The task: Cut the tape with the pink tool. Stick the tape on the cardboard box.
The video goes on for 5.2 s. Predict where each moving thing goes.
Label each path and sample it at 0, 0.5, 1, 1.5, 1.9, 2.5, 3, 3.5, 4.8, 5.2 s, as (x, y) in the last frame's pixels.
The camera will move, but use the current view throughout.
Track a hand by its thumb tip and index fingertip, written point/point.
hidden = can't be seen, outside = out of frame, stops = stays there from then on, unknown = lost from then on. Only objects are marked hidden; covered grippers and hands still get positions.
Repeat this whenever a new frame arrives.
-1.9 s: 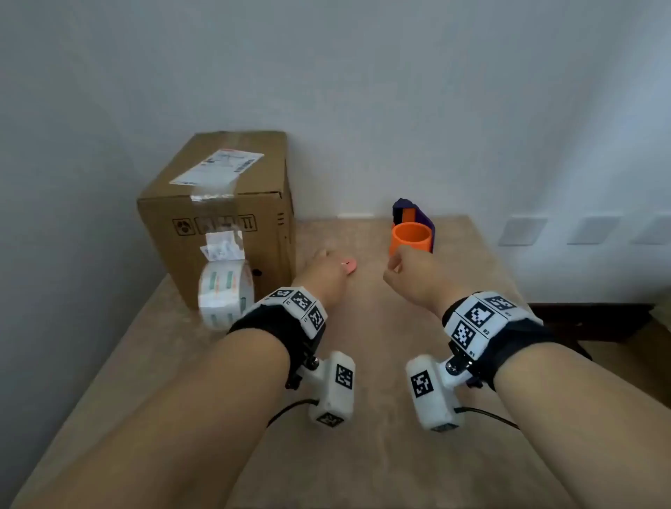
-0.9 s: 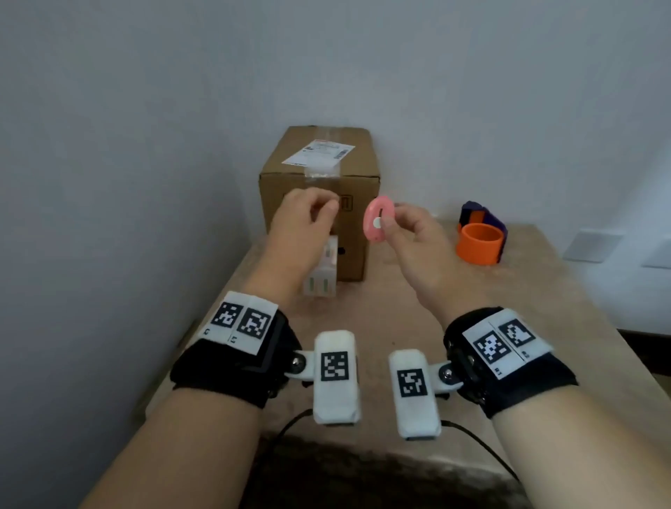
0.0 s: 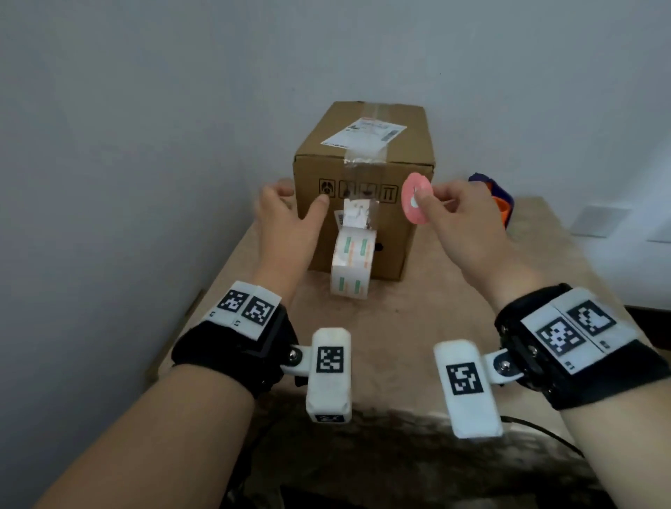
pink oval cutter: (416, 198) (385, 204) (373, 205) (363, 214) (362, 213) (374, 212) (371, 216) (397, 211) (438, 279) (438, 279)
roll of clear tape: (353, 262) (355, 260) (357, 262) (355, 263) (356, 262) (355, 262) (356, 265) (352, 274) (407, 254) (466, 259)
left hand: (323, 188)/(296, 183) (355, 216)/(355, 219) (354, 220)/(357, 221) (352, 221)/(352, 222) (353, 219)/(349, 222) (353, 215)/(345, 211) (353, 218)/(358, 203) (352, 229)/(358, 207) (367, 203)/(367, 194) (363, 202)/(348, 194)
right hand: (420, 182)/(412, 196) (388, 203)/(377, 180) (370, 205)/(361, 196) (365, 219)/(356, 209) (356, 211)/(350, 206) (363, 214)/(357, 205) (360, 215)/(354, 209) (386, 209)/(381, 201) (403, 235)/(409, 255) (464, 264)/(466, 271)

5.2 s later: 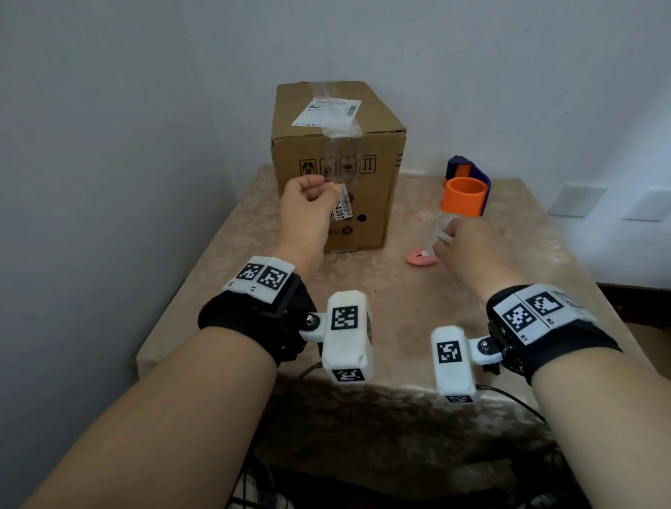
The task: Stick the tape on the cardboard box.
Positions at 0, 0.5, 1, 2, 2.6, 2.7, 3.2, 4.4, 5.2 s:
left hand: (337, 183)/(322, 176) (329, 175)/(316, 173) (327, 183)/(329, 183) (324, 187)/(326, 189) (327, 184)/(332, 200) (327, 182)/(331, 198) (329, 143)/(325, 124) (335, 158)/(324, 137) (356, 163)/(345, 140)
right hand: (439, 243)/(442, 250) (373, 186)/(359, 141) (361, 209)/(340, 150) (331, 138)/(331, 135) (324, 153)/(338, 138) (324, 162)/(338, 140) (333, 159)/(339, 130) (354, 193)/(353, 134) (368, 174)/(357, 128)

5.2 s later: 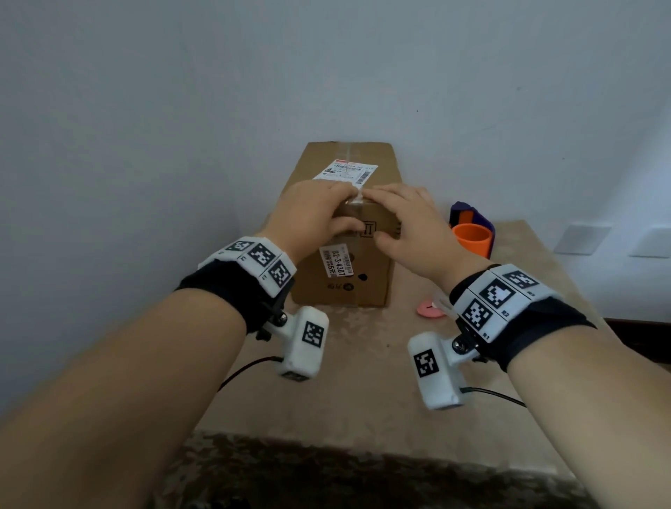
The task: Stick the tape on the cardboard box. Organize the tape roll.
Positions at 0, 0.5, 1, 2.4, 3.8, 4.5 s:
roll of clear tape: (445, 302) (445, 302) (445, 302) (445, 302) (399, 274) (400, 283)
left hand: (366, 221)/(354, 198) (370, 212)/(347, 199) (334, 209)/(339, 185) (432, 276)/(446, 254) (394, 253)/(411, 258) (393, 291)/(401, 279)
right hand: (378, 231)/(366, 189) (384, 225)/(365, 188) (374, 230)/(363, 189) (490, 287)/(494, 259) (398, 286)/(402, 241) (407, 294)/(409, 255)

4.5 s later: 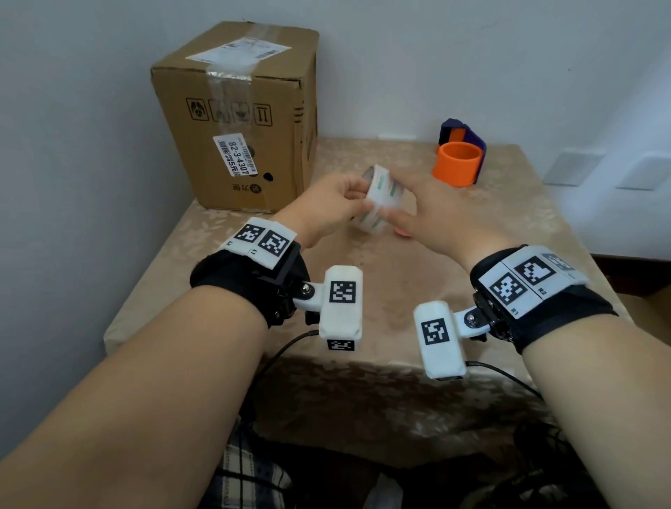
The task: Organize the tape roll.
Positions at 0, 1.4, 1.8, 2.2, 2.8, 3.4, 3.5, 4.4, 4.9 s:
roll of clear tape: (377, 199) (382, 213) (380, 211) (378, 211) (376, 211) (374, 210) (374, 211) (371, 220) (364, 214)
left hand: (369, 206)/(378, 194) (380, 195)/(382, 204) (376, 196)/(378, 204) (374, 194)/(377, 202) (372, 193)/(381, 201) (373, 192)/(380, 201) (372, 193)/(380, 201) (373, 175)/(365, 193) (358, 168)/(352, 186)
right hand: (383, 209)/(388, 168) (370, 228)/(386, 166) (371, 220)/(385, 172) (369, 215)/(385, 172) (365, 216)/(384, 175) (370, 208)/(380, 166) (365, 209)/(384, 153) (381, 196)/(387, 196) (392, 218)/(378, 215)

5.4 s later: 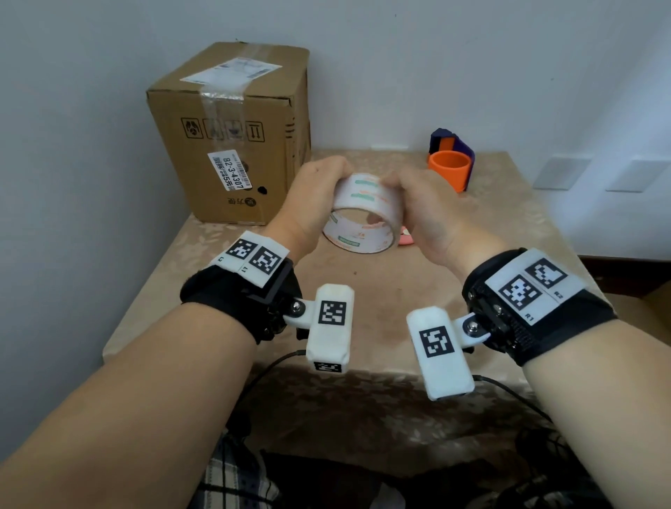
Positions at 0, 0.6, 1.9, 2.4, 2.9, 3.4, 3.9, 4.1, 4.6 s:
roll of clear tape: (363, 214) (382, 225) (371, 227) (369, 230) (364, 228) (358, 224) (350, 257) (349, 257) (356, 260)
left hand: (347, 169)/(344, 184) (373, 152)/(382, 180) (347, 162)/(374, 215) (350, 171)/(374, 216) (347, 171)/(370, 214) (337, 162)/(361, 211) (347, 197)/(347, 233) (350, 198)/(345, 233) (373, 251)/(355, 240)
right hand: (374, 180)/(378, 193) (408, 152)/(411, 191) (393, 157)/(379, 179) (404, 153)/(394, 167) (412, 147)/(401, 160) (374, 166)/(348, 180) (361, 221)/(357, 221) (363, 211)/(362, 221) (374, 213)/(369, 221)

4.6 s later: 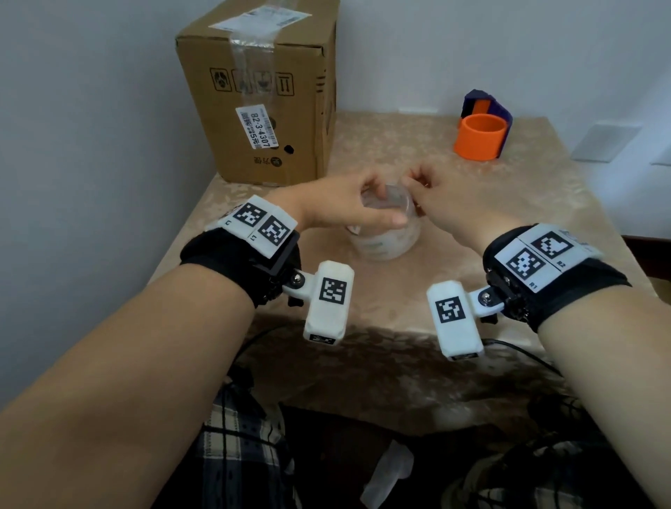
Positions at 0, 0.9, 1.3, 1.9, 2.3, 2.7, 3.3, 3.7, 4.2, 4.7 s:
roll of clear tape: (384, 222) (377, 198) (376, 191) (374, 186) (368, 190) (387, 186) (384, 198) (386, 205) stops
left hand: (403, 212)/(384, 201) (376, 189)/(391, 194) (375, 179)/(392, 186) (377, 169)/(387, 177) (375, 174)/(379, 179) (384, 182)/(388, 183) (383, 165)/(383, 161) (374, 182)/(380, 188) (385, 179)/(388, 181) (383, 181)/(388, 180)
right hand: (404, 174)/(398, 183) (407, 182)/(409, 188) (412, 176)/(410, 171) (412, 167)/(410, 176) (407, 158)/(414, 164) (425, 171)/(431, 132) (397, 150)/(388, 170) (403, 144)/(398, 172) (418, 131)/(410, 147) (419, 131)/(410, 143)

